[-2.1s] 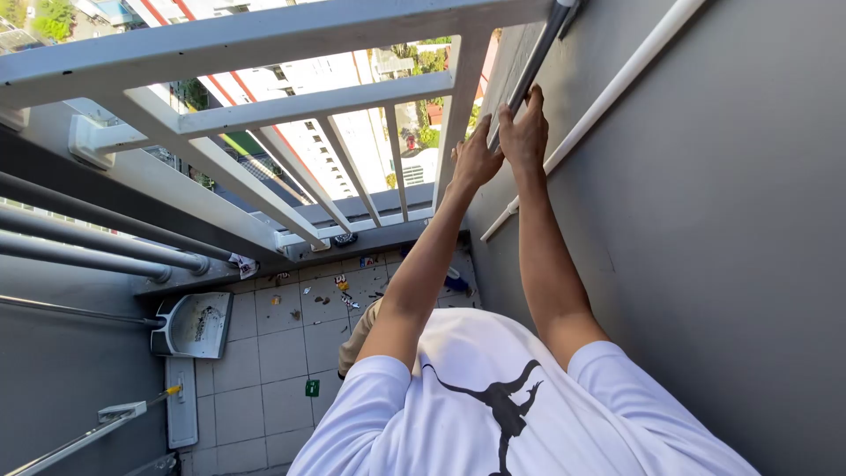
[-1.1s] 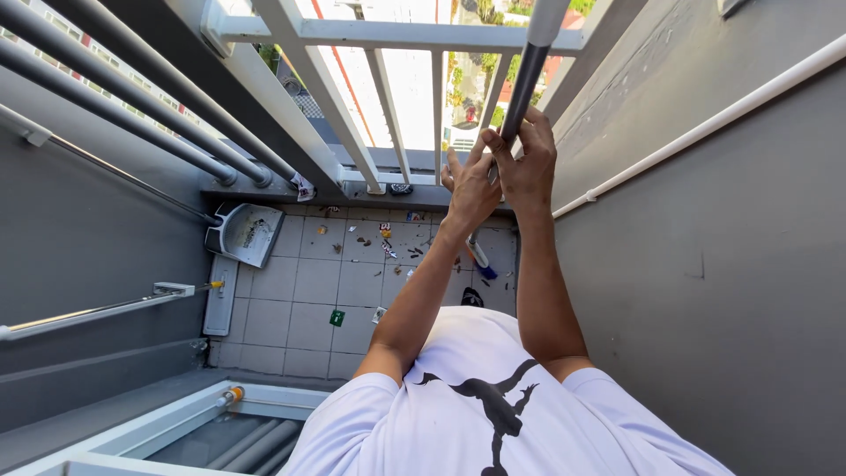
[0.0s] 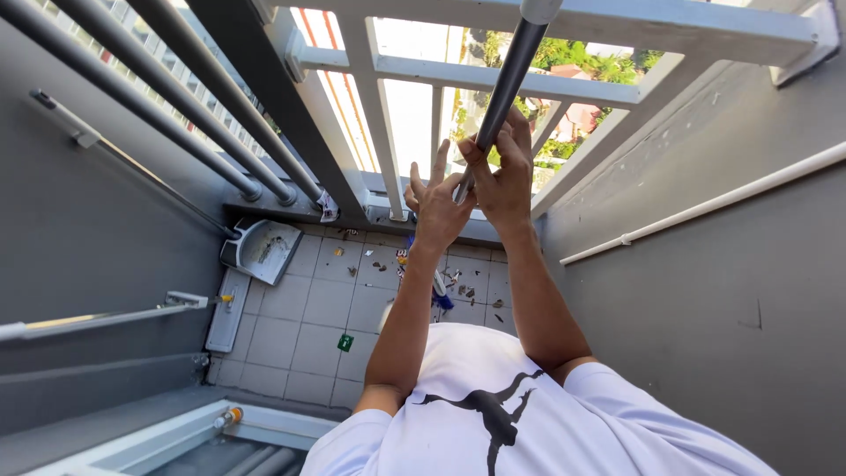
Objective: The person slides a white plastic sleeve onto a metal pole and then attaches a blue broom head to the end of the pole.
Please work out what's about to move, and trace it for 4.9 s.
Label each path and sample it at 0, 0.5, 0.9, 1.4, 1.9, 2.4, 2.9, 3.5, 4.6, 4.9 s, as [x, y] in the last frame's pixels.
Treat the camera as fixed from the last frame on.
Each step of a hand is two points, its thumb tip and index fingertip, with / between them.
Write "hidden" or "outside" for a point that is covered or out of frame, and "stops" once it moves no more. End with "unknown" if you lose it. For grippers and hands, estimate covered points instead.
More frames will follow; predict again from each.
broom with gray handle and blue head: [465, 188] [426, 180] [334, 166] [310, 163] [291, 174] [223, 197] [139, 205] [144, 210] [118, 191] [75, 159]
gray long-handled dustpan: [256, 249] [256, 249] [256, 249] [256, 249] [256, 249] [256, 249] [256, 249] [256, 249] [256, 249] [54, 206]
left hand: [481, 190]/[477, 187] [443, 176]/[436, 176] [353, 172]/[358, 154] [331, 192]/[341, 177] [321, 197]/[322, 188] [253, 209]/[259, 191] [173, 221]/[183, 205] [173, 222]/[176, 205] [114, 202]/[110, 192] [5, 141]/outside
right hand: [460, 142]/[474, 145] [407, 139]/[420, 132] [308, 135]/[321, 133] [280, 124]/[302, 136] [260, 124]/[285, 133] [176, 167]/[205, 168] [82, 182]/[119, 189] [89, 200]/[123, 196] [90, 185]/[115, 178] [57, 154]/[77, 156]

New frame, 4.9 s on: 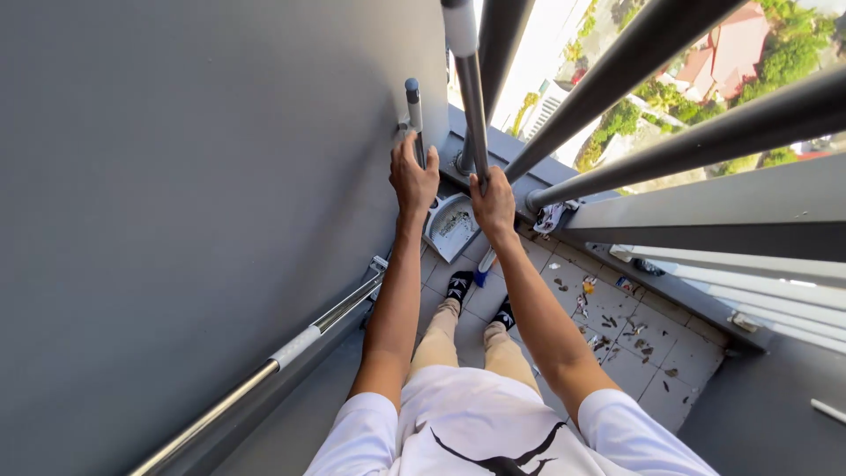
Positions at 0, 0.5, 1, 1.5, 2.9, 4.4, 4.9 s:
broom with gray handle and blue head: [484, 182] [468, 184] [522, 219] [540, 249] [488, 242] [556, 306] [574, 322]
gray long-handled dustpan: [447, 222] [429, 209] [439, 209] [454, 228] [438, 215] [471, 244] [471, 244]
left hand: [435, 147]/[418, 131] [429, 116]/[418, 109] [442, 141]/[433, 133] [457, 164]/[450, 155] [437, 175]/[431, 163] [568, 275]/[566, 226] [637, 350]/[621, 338]
right hand: [473, 174]/[484, 178] [461, 176]/[473, 175] [521, 206]/[527, 207] [536, 236]/[540, 238] [487, 227]/[489, 229] [548, 292]/[555, 298] [544, 309]/[564, 301]

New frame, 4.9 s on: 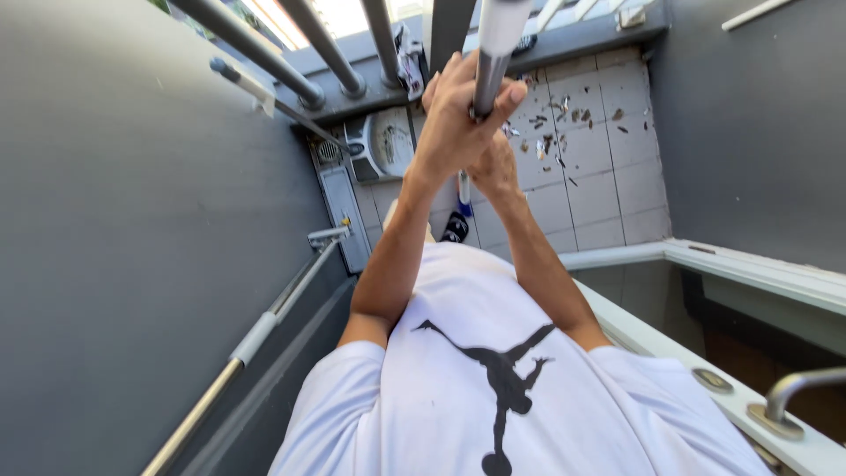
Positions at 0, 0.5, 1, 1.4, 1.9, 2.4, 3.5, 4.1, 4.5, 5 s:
broom with gray handle and blue head: [480, 122] [465, 106] [457, 111] [456, 109] [454, 115] [464, 123] [457, 139] [483, 129] [484, 130] [502, 137]
left hand: [525, 91]/[514, 96] [500, 83]/[491, 92] [481, 87]/[473, 105] [485, 88]/[478, 107] [479, 93]/[475, 105] [497, 113]/[493, 116] [486, 118]/[489, 122] [523, 116]/[513, 115] [527, 114]/[515, 98] [549, 114]/[540, 109]
right hand: [458, 136]/[468, 114] [446, 124]/[455, 114] [433, 129]/[450, 111] [434, 129]/[453, 114] [430, 130]/[445, 113] [433, 128]/[461, 105] [443, 141]/[457, 147] [463, 139]/[479, 142] [466, 137]/[474, 143] [479, 143]/[485, 125]

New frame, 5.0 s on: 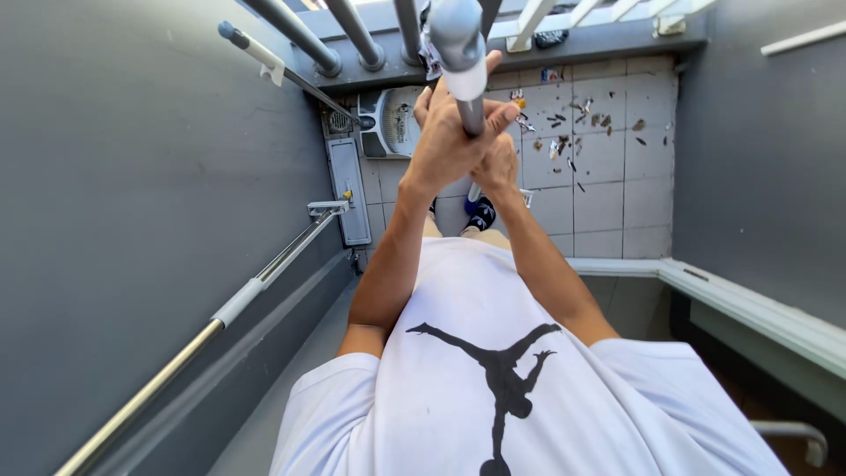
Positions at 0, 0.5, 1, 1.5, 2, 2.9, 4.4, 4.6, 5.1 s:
broom with gray handle and blue head: [476, 132] [447, 130] [408, 134] [420, 135] [386, 124] [391, 127] [466, 147] [512, 164] [513, 182]
left hand: [513, 115]/[510, 107] [484, 118]/[483, 116] [429, 131]/[434, 125] [437, 119]/[450, 119] [406, 104]/[414, 110] [402, 111]/[408, 110] [498, 152]/[506, 134] [561, 169]/[568, 155] [559, 172]/[547, 177]
right hand: [458, 135]/[468, 117] [443, 138]/[450, 139] [401, 132]/[417, 132] [419, 135]/[442, 127] [383, 129]/[392, 120] [397, 133]/[410, 129] [469, 140]/[479, 149] [510, 157]/[523, 163] [509, 183]/[512, 189]

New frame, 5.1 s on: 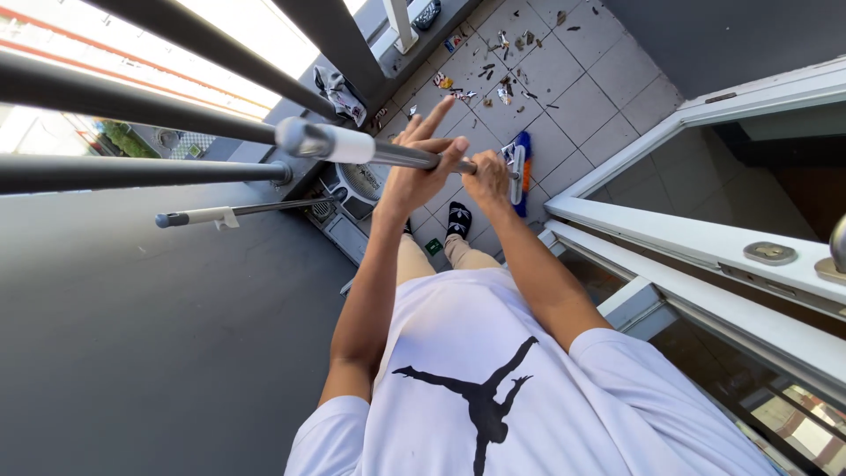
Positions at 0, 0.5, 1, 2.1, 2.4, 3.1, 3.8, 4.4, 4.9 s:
broom with gray handle and blue head: [456, 165] [445, 173] [459, 169] [448, 175] [433, 176] [449, 180] [442, 172] [431, 174] [426, 175]
left hand: [466, 142]/[468, 148] [468, 153]/[468, 147] [476, 155]/[476, 160] [450, 153]/[459, 158] [442, 155]/[452, 157] [451, 167]/[458, 175] [454, 173]/[457, 149] [428, 155]/[433, 159] [434, 173]/[438, 156]
right hand: [465, 162]/[472, 164] [445, 159]/[459, 154] [464, 158]/[470, 157] [458, 170]/[465, 176] [429, 166]/[443, 159] [468, 173]/[474, 175] [436, 170]/[452, 162] [441, 171]/[447, 175] [434, 170]/[441, 164]

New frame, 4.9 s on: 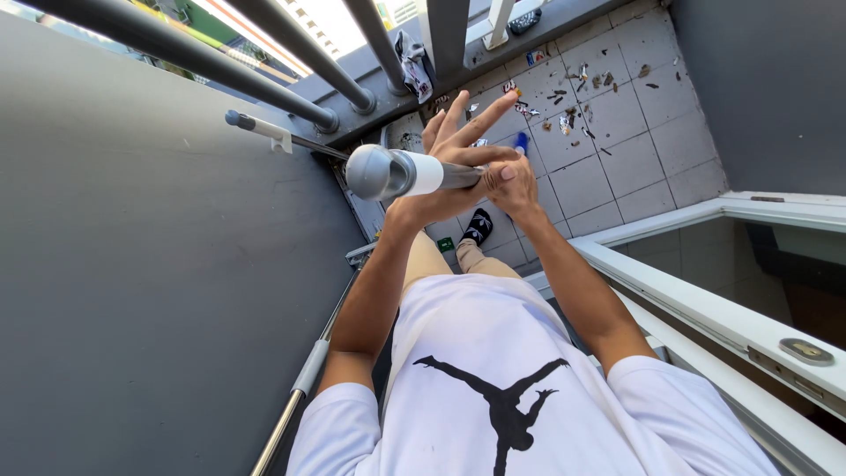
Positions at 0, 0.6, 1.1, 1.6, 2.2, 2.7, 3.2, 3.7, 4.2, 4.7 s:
broom with gray handle and blue head: [481, 176] [390, 148] [376, 157] [401, 165] [431, 168] [431, 169] [433, 150] [426, 153] [411, 150] [403, 135]
left hand: [513, 173]/[515, 159] [386, 122]/[394, 115] [362, 143]/[373, 137] [386, 150]/[394, 139] [431, 157]/[429, 147] [431, 157]/[430, 146] [439, 147]/[442, 138] [433, 138]/[446, 125] [419, 145]/[435, 145] [406, 122]/[420, 127]
right hand: [480, 175]/[488, 172] [407, 148]/[419, 159] [398, 149]/[403, 147] [423, 158]/[430, 152] [452, 163]/[453, 160] [454, 166]/[456, 162] [443, 156]/[452, 156] [434, 150]/[444, 160] [418, 138]/[422, 158] [412, 121]/[428, 127]

